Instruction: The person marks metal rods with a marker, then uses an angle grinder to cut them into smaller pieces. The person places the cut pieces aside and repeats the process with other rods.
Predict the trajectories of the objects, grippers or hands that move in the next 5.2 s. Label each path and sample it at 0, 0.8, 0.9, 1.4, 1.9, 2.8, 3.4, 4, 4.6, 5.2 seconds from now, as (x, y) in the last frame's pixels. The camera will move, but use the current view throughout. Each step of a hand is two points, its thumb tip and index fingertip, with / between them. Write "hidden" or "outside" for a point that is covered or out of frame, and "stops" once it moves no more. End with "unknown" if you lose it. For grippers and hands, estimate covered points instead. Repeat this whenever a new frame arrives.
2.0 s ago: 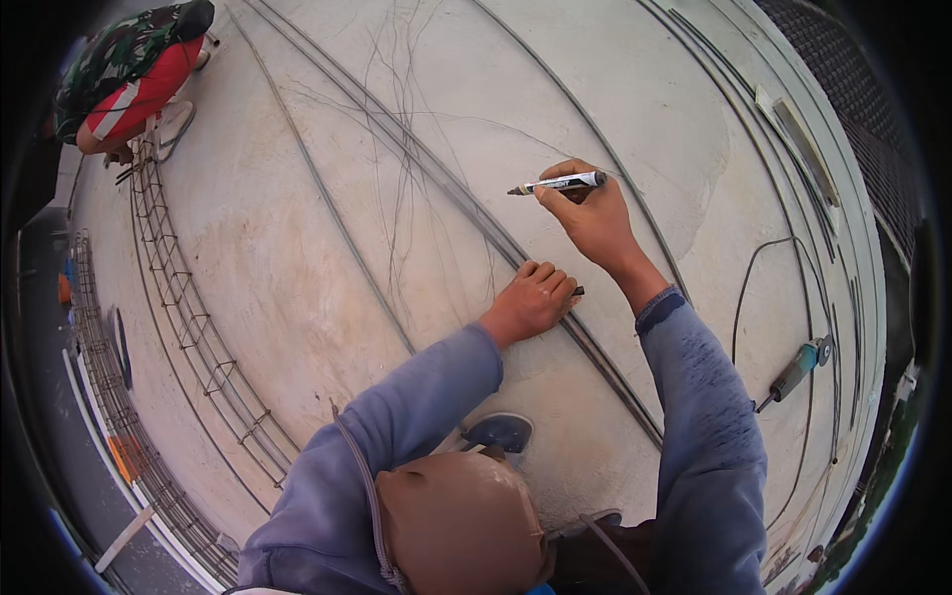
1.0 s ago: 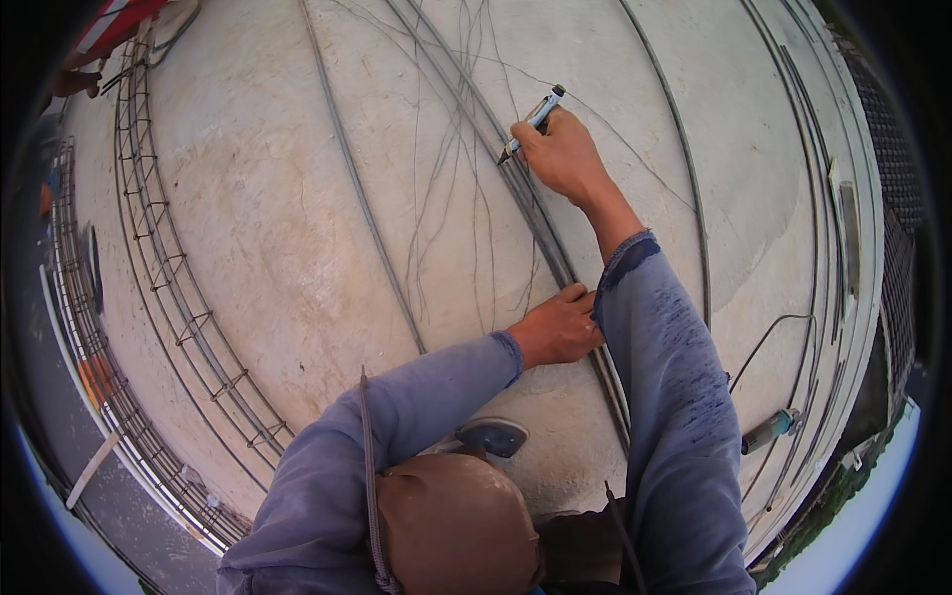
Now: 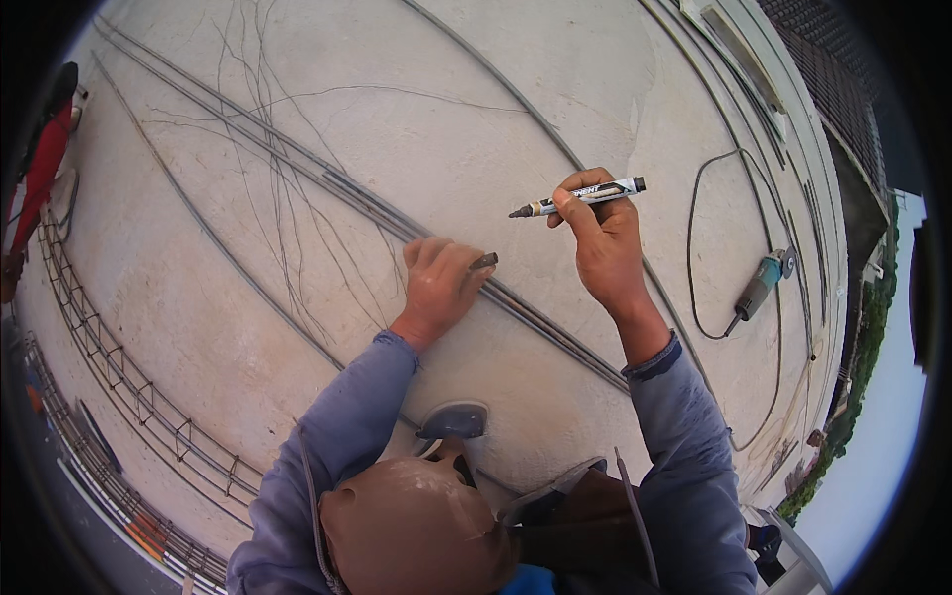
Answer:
marker pen: (580, 196) (655, 344) (681, 357) (774, 414) (674, 428) (634, 478) stops
pair of long metal rods: (402, 228) (550, 332) (550, 332) (550, 332) (550, 332) (609, 371) (602, 369) (567, 337) (575, 86) (575, 86)
short metal rod: (488, 292) (488, 292) (488, 292) (488, 292) (488, 292) (601, 371) (616, 385) (621, 395) (775, 356) (813, 283)
left hand: (488, 270)/(482, 257) (577, 341)/(580, 324) (593, 366)/(588, 348) (721, 400)/(726, 394) (629, 440)/(622, 415) (588, 365)/(589, 350) (583, 368)/(588, 355) (578, 373)/(585, 356) (727, 254)/(742, 238) (655, 132)/(651, 100)
right hand: (559, 192)/(557, 199) (629, 329)/(615, 345) (648, 347)/(635, 359) (772, 392)/(739, 413) (662, 417)/(642, 424) (626, 395)/(629, 389) (624, 397)/(627, 393) (622, 405)/(627, 397) (707, 398)/(694, 407) (806, 270)/(803, 271)

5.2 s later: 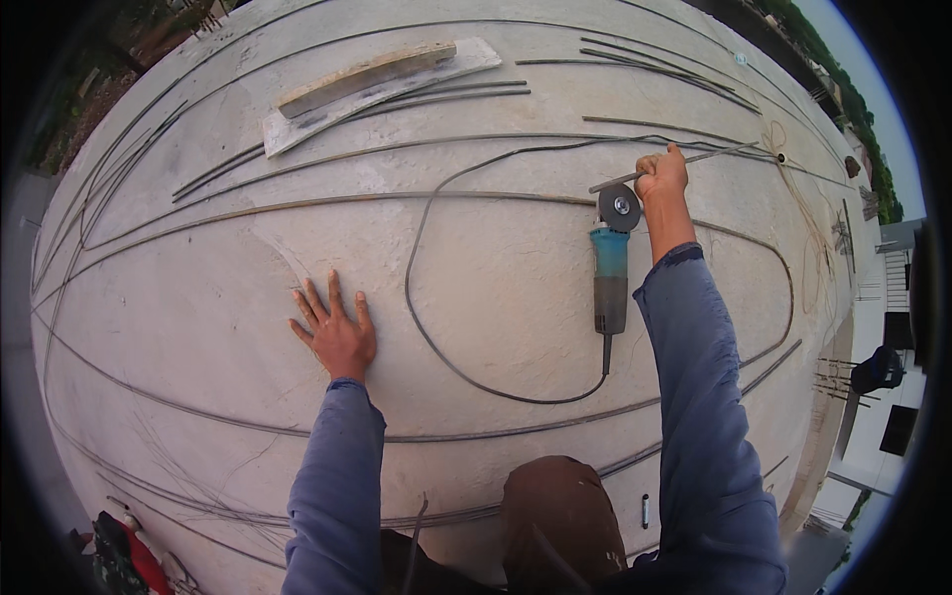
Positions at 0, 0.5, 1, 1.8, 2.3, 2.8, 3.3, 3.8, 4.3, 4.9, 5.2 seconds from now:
marker pen: (646, 510) (646, 510) (646, 510) (646, 510) (646, 510) (654, 506) (679, 530) stops
pair of long metal rods: (439, 518) (439, 518) (439, 518) (439, 518) (512, 484) (503, 471) (501, 483) (510, 497) (510, 509) (537, 519) (536, 517)
short metal rod: (684, 161) (567, 52) hidden hidden hidden hidden hidden hidden hidden hidden hidden
wooden plastering float: (375, 86) (368, 94) (636, 31) (633, 527) (591, 518) (584, 522) (586, 522) (618, 482) (605, 455) (616, 468) (616, 468)
left hand: (359, 297)/(331, 273) (367, 312)/(340, 289) (361, 303)/(334, 277) (373, 323)/(355, 297) (490, 493)/(489, 474) (481, 489)/(485, 475) (491, 502)/(488, 484) (510, 517)/(495, 507) (510, 523)/(494, 518) stops
right hand: (669, 145)/(665, 153) (462, 64)/(468, 37) (555, 48)/(563, 14) outside/(633, 592) (608, 564)/(624, 551) (639, 509)/(648, 503) (601, 560)/(619, 541) (620, 525)/(640, 505) (601, 505)/(623, 480) (654, 475)/(638, 472) (654, 475)/(636, 470)

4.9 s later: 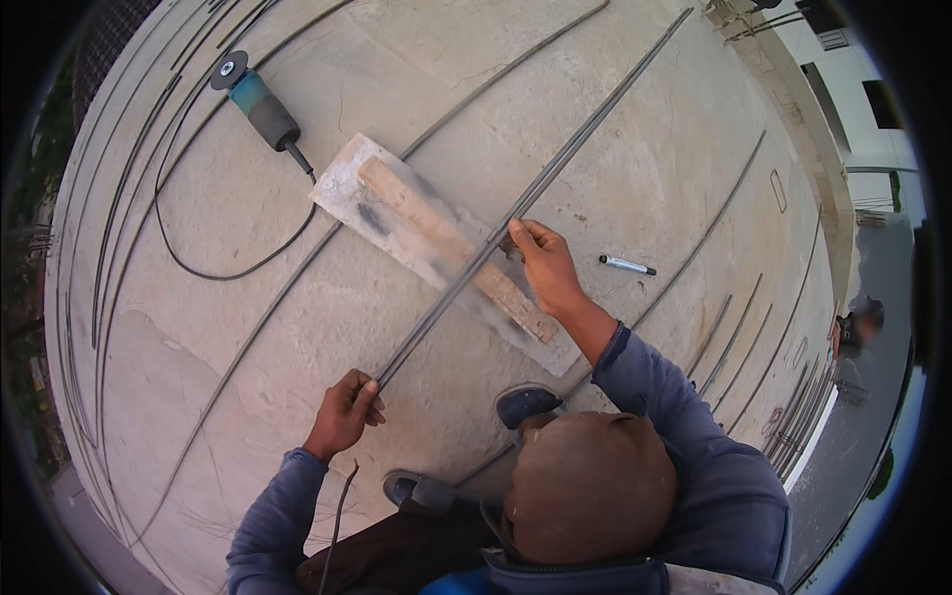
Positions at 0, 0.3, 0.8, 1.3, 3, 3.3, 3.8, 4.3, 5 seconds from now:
pair of long metal rods: (394, 366) (395, 364) (399, 362) (371, 390) (371, 390) (371, 390) (371, 390) (371, 390) (441, 295)
teal angle grinder: (257, 103) (257, 103) (257, 103) (257, 103) (618, 250) (700, 267) (562, 256) (577, 224) (553, 256)
left hand: (373, 382)/(375, 393) (376, 380)/(375, 392) (382, 378)/(381, 387) (306, 302)/(265, 275) (362, 342)/(355, 341) (378, 402)/(352, 391) (540, 377)/(514, 321) (585, 315)/(533, 255) (456, 315)/(430, 318)
right hand: (513, 224)/(500, 236) (511, 224)/(495, 236) (527, 218)/(520, 227) (298, 137)/(324, 101) (631, 242)/(543, 229) (747, 222)/(669, 220) (588, 234)/(525, 252) (607, 216)/(554, 233) (538, 311)/(549, 254)

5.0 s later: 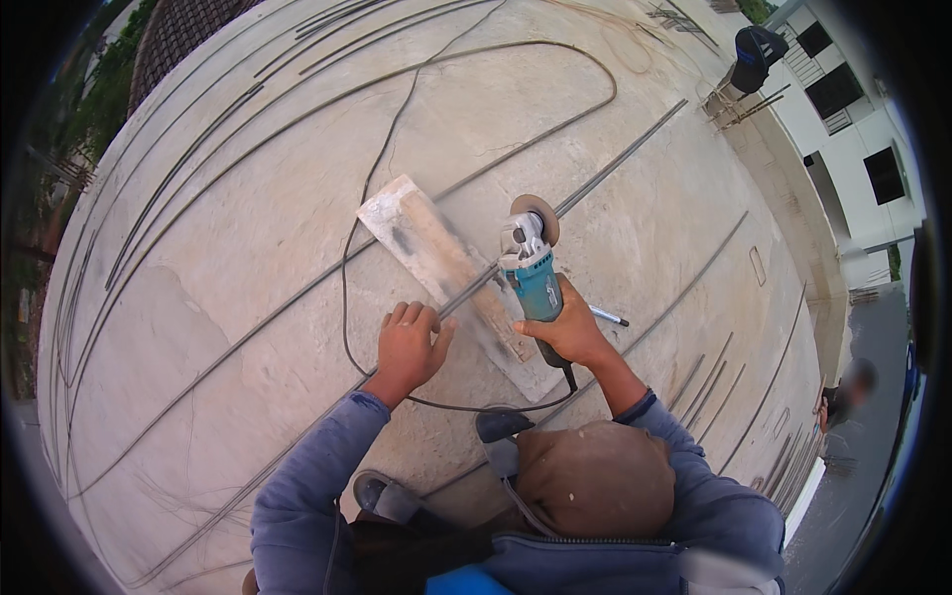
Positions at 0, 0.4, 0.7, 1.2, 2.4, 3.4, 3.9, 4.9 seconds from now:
teal angle grinder: (535, 280) (492, 298) stops
left hand: (454, 324)/(432, 325) (431, 320)/(414, 336) (430, 317)/(412, 334) (432, 318)/(415, 335) (436, 316)/(418, 333) stops
right hand: (520, 325)/(535, 286) (498, 340)/(515, 303) (493, 338)/(514, 308) (501, 340)/(518, 306) stops

